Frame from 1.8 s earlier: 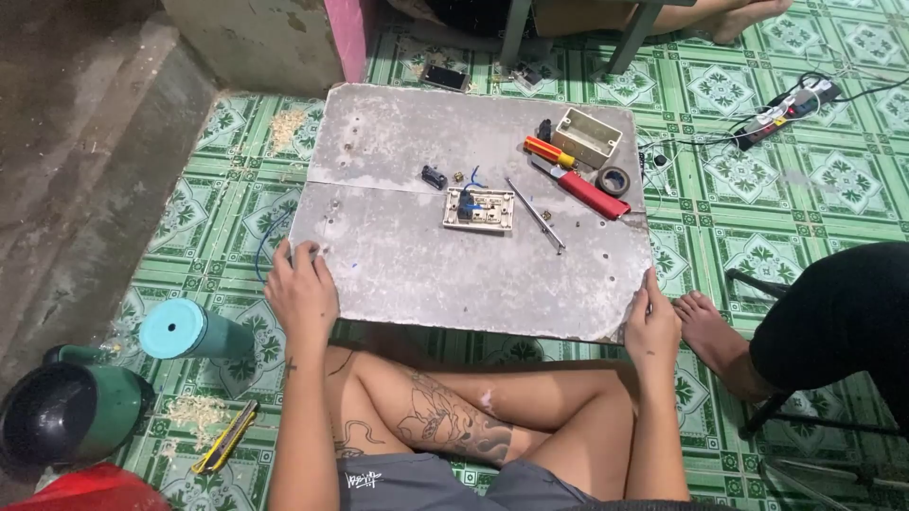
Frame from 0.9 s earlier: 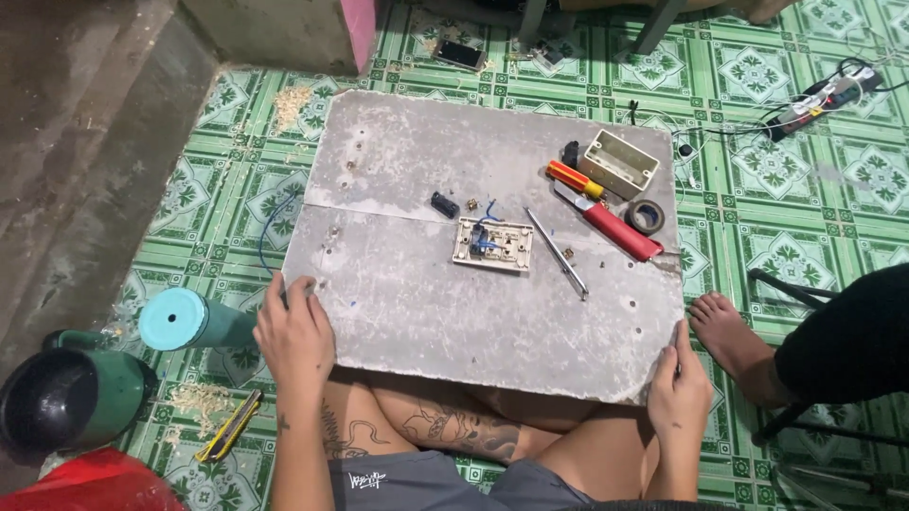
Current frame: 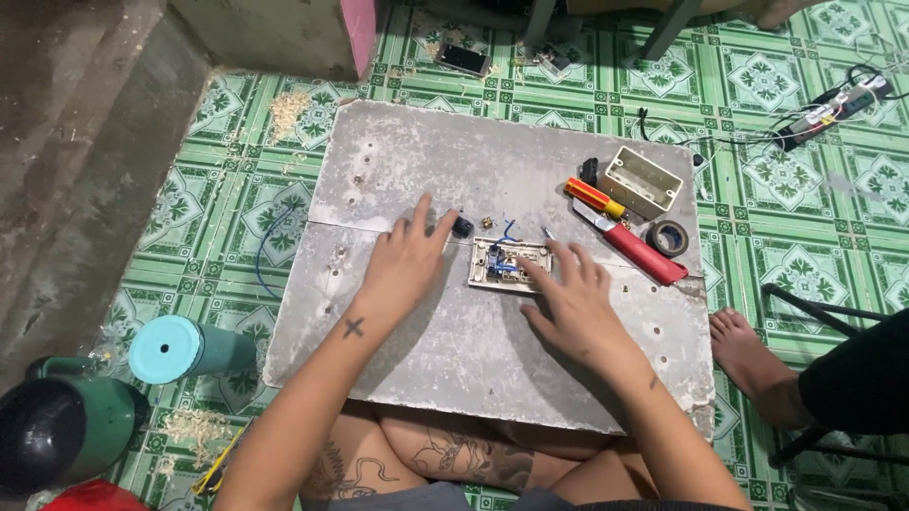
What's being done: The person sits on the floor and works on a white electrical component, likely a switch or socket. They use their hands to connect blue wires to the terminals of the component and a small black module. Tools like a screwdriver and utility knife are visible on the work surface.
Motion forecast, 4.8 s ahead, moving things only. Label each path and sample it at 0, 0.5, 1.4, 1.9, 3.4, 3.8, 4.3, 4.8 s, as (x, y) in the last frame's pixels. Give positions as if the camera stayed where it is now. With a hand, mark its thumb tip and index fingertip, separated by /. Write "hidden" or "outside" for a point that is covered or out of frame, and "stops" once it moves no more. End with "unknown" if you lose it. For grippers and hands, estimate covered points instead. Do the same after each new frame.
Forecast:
small black module: (462, 226) (438, 206) (439, 153) (425, 150) (469, 151) (478, 163) (498, 167) (509, 177)
small brass terminal: hidden hidden hidden hidden (510, 222) (520, 206) (518, 202) (520, 197)
left hand: (433, 259)/(449, 217) (442, 229)/(447, 223) (462, 161)/(462, 152) (438, 142)/(456, 148) (449, 147)/(471, 154) (457, 148)/(474, 162) (491, 174)/(492, 158) (502, 195)/(503, 164)
right hand: (525, 313)/(517, 262) (578, 284)/(575, 252) (596, 271)/(587, 259) (528, 237)/(522, 230) (516, 220)/(514, 211) (515, 221)/(507, 193) (516, 218)/(514, 193) (523, 208)/(521, 190)

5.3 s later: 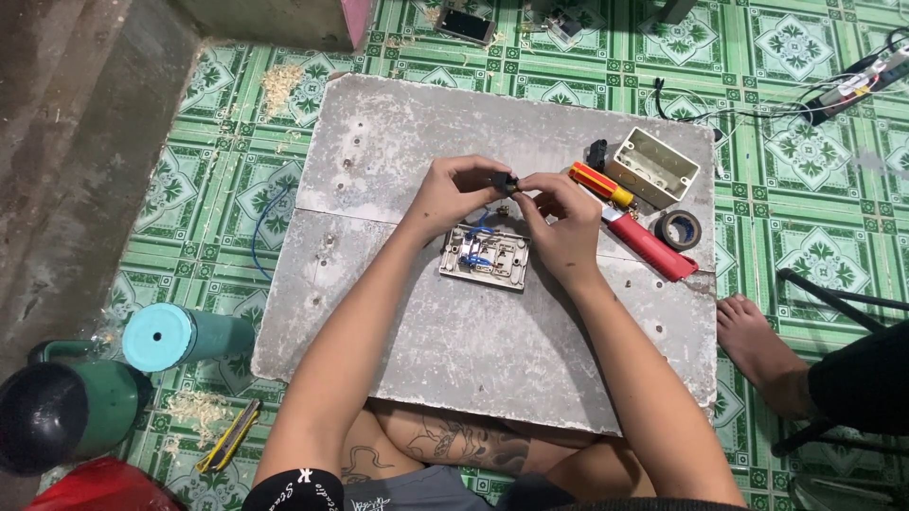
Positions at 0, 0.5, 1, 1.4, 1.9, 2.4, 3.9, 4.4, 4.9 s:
small black module: (504, 182) (506, 190) (485, 154) (486, 153) (493, 165) (502, 181) (501, 188) (503, 176) (505, 177)
small brass terminal: (503, 212) (503, 212) (503, 212) (505, 212) (517, 201) (523, 188) (516, 187) hidden hidden
left hand: (510, 195)/(511, 169) (512, 205)/(518, 177) (487, 167)/(482, 139) (487, 164)/(484, 137) (495, 175)/(490, 162) (499, 193)/(502, 166) (507, 200)/(508, 174) (502, 187)/(501, 160) (509, 185)/(501, 163)
right hand: (515, 191)/(518, 186) (515, 192)/(516, 191) (526, 197)/(517, 196) (509, 218)/(503, 206) (514, 203)/(517, 194) (528, 191)/(526, 188) (521, 192)/(516, 191) (528, 191)/(521, 172) (512, 200)/(518, 177)

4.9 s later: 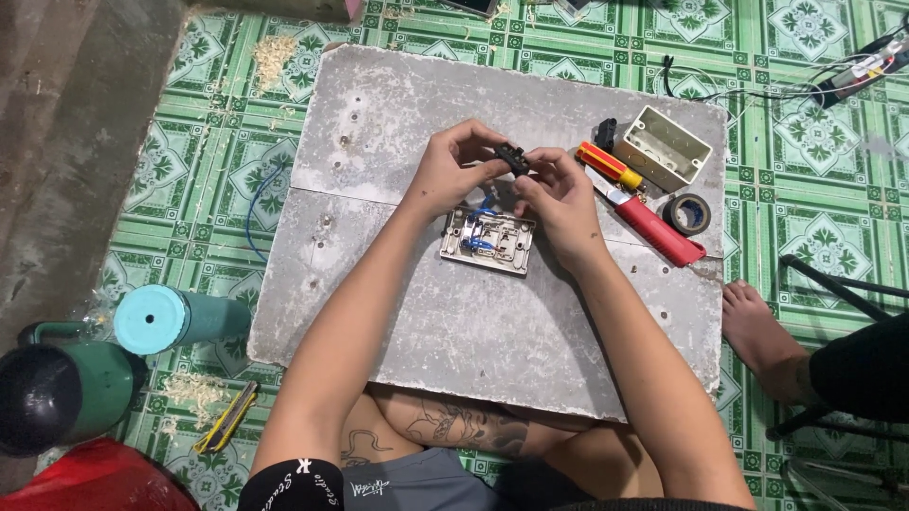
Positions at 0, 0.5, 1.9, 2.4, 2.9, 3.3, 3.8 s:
white socket plate with blue wires: (487, 240) (487, 240) (495, 232) (500, 226) (495, 199) (485, 170) (481, 163)
small black module: (511, 158) (521, 162) (549, 168) (543, 163) (577, 152) (566, 160) (523, 183)
left hand: (515, 166)/(507, 142) (502, 178)/(503, 148) (482, 255)/(495, 198) (472, 266)/(496, 192) (482, 215)/(495, 139) (479, 190)/(476, 118) (470, 170)/(470, 106)
right hand: (518, 182)/(524, 158) (515, 185)/(534, 167) (576, 169)/(549, 161) (553, 178)/(551, 155) (580, 168)/(584, 139) (567, 176)/(572, 144) (520, 201)/(531, 183)

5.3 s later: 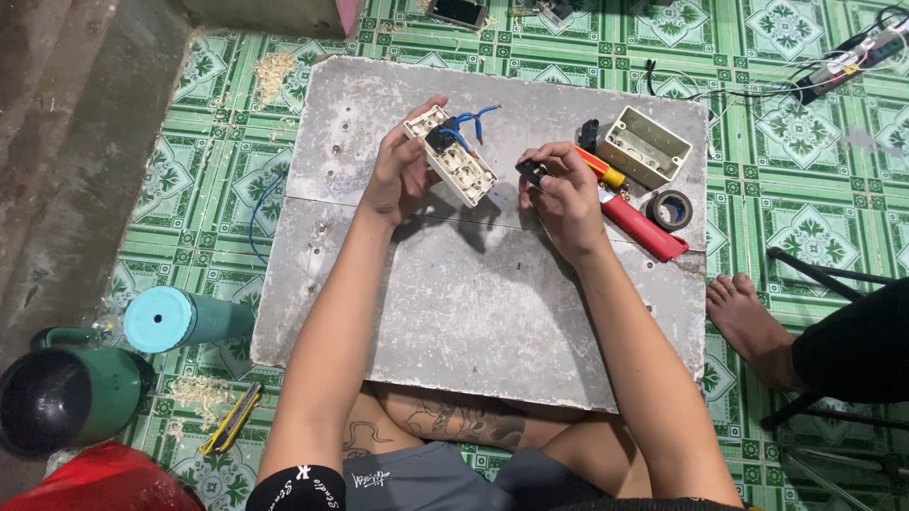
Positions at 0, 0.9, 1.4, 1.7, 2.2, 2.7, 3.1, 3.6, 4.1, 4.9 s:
white socket plate with blue wires: (450, 155) (457, 169) (445, 152) (424, 144) (429, 146) (428, 147) (436, 150) stops
left hand: (417, 146)/(433, 112) (437, 158)/(455, 117) (426, 140)/(432, 97) (398, 121)/(415, 86) (403, 124)/(421, 90) (399, 123)/(422, 91) (410, 126)/(428, 91) (416, 125)/(433, 92) (405, 126)/(428, 94) (413, 127)/(437, 95)
right hand: (542, 178)/(535, 155) (527, 193)/(532, 179) (503, 209)/(494, 191) (495, 216)/(481, 198) (493, 214)/(491, 208) (492, 212)/(493, 205) (490, 210)/(497, 211) (492, 202)/(501, 200) (480, 213)/(483, 209) (498, 197)/(501, 198)

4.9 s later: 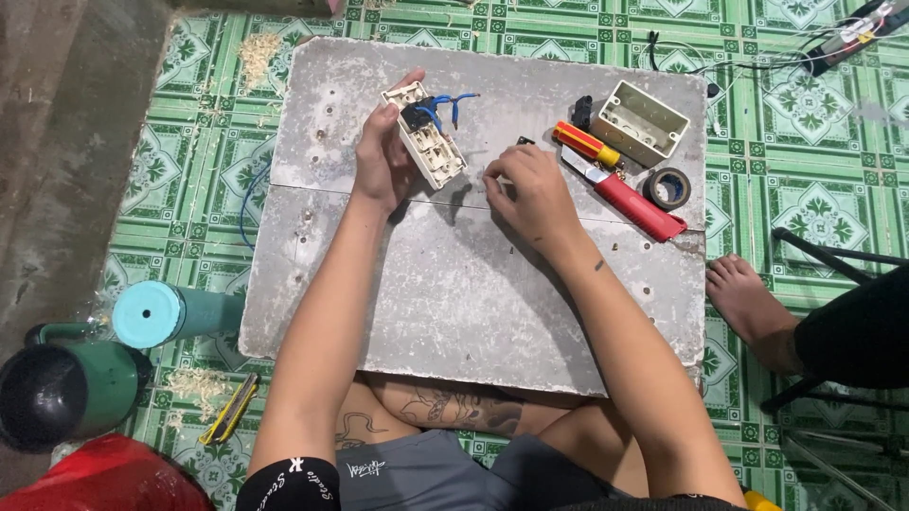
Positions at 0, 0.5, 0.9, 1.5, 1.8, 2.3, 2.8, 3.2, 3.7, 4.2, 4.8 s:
white socket plate with blue wires: (425, 135) (436, 143) (450, 149) (463, 157) (465, 163) (466, 165) (467, 168) (463, 164) (451, 145) stops
left hand: (394, 106)/(420, 72) (415, 119)/(432, 79) (437, 133)/(445, 86) (452, 149)/(460, 96) (462, 157)/(466, 99) (463, 154)/(466, 99) (468, 162)/(472, 109) (453, 142)/(467, 104) (424, 122)/(444, 92) stops
right hand: (487, 179)/(490, 181) (478, 184)/(476, 179) (483, 175)/(479, 176) (480, 175)/(506, 173) (478, 183)/(502, 169) (485, 185)/(505, 173) (478, 185)/(499, 174) (476, 182)/(498, 171) (497, 165)/(507, 165) (457, 197)/(456, 157) (455, 203)/(450, 161)

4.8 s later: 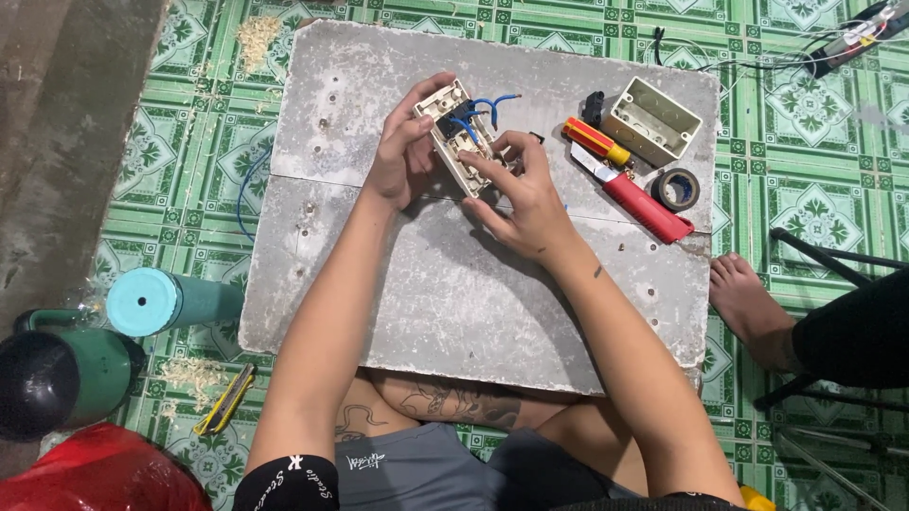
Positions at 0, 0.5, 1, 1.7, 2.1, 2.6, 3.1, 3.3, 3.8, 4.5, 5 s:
left hand: (434, 121)/(454, 79) (435, 124)/(455, 80) (428, 104)/(456, 84) (432, 102)/(457, 96) (441, 102)/(459, 103) (452, 114)/(458, 98) (459, 118)/(459, 99) (457, 116)/(459, 97) (453, 114)/(454, 99) (448, 113)/(452, 97) (441, 108)/(448, 92)
right hand: (465, 199)/(462, 156) (463, 201)/(461, 161) (463, 204)/(463, 163) (462, 204)/(461, 168) (465, 200)/(450, 167) (466, 203)/(450, 171) (473, 194)/(461, 175) (473, 193)/(459, 171) (477, 194)/(460, 171) (484, 188)/(478, 176) (486, 178)/(496, 175)

